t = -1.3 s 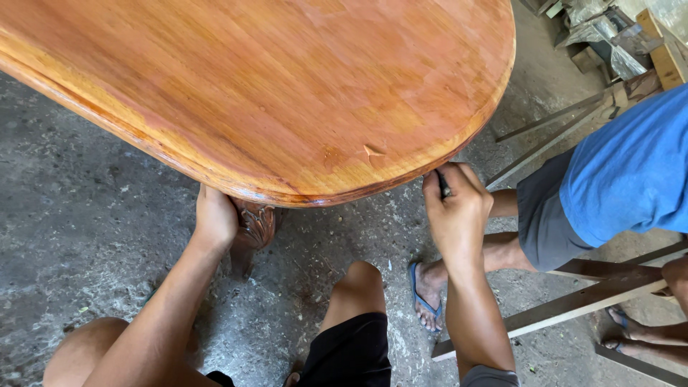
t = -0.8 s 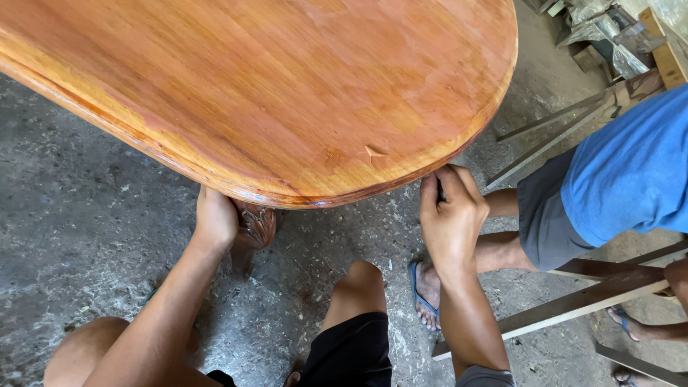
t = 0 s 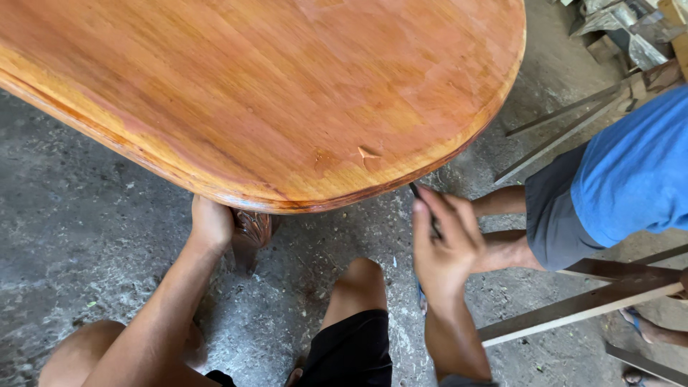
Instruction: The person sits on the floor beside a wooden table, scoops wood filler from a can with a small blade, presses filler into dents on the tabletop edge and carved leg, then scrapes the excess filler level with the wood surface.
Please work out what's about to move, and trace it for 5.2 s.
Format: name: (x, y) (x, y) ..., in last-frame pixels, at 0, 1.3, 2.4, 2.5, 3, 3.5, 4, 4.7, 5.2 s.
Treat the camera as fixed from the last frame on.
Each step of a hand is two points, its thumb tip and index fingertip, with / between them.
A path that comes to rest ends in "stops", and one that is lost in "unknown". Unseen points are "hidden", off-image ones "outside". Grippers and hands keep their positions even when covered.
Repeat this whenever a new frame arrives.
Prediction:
small pointed metal blade: (421, 202) (447, 186) (395, 233) (393, 226) (365, 220) (385, 208) (408, 195) (417, 191) (423, 190)
left hand: (213, 174)/(230, 167) (210, 180)/(225, 172) (239, 186)/(256, 183) (235, 183)/(255, 180) (221, 183)/(241, 177) (220, 179)/(240, 172) (214, 175)/(234, 165) (220, 179)/(239, 172) (231, 177)/(246, 178)
right hand: (420, 208)/(426, 196) (451, 188)/(456, 175) (391, 228)/(384, 214) (400, 224)/(395, 208) (385, 220)/(382, 204) (382, 207)/(380, 198) (406, 203)/(411, 193) (421, 189)/(425, 176) (415, 201)/(411, 194)

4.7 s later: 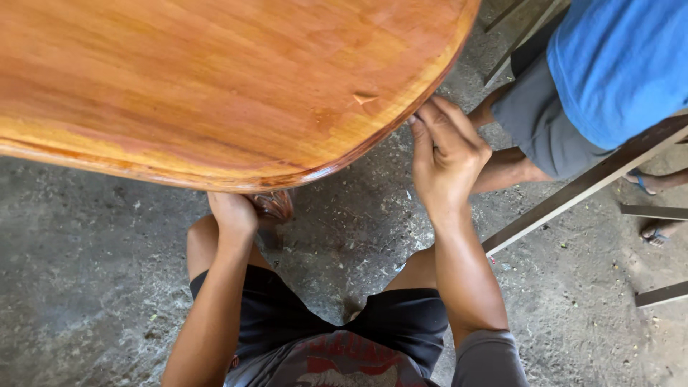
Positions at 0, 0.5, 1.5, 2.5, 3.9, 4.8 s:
small pointed metal blade: (413, 118) (418, 116) (427, 112) (415, 107) (445, 108) (482, 162)
left hand: (216, 171)/(231, 157) (226, 166)/(240, 162) (224, 168)/(239, 157) (187, 166)/(205, 150) (211, 156)/(235, 147) (229, 162)/(254, 166)
right hand: (416, 116)/(417, 101) (413, 129)/(407, 123) (422, 104)/(423, 87) (423, 126)/(429, 107) (472, 113)/(476, 91) (492, 169)/(510, 159)

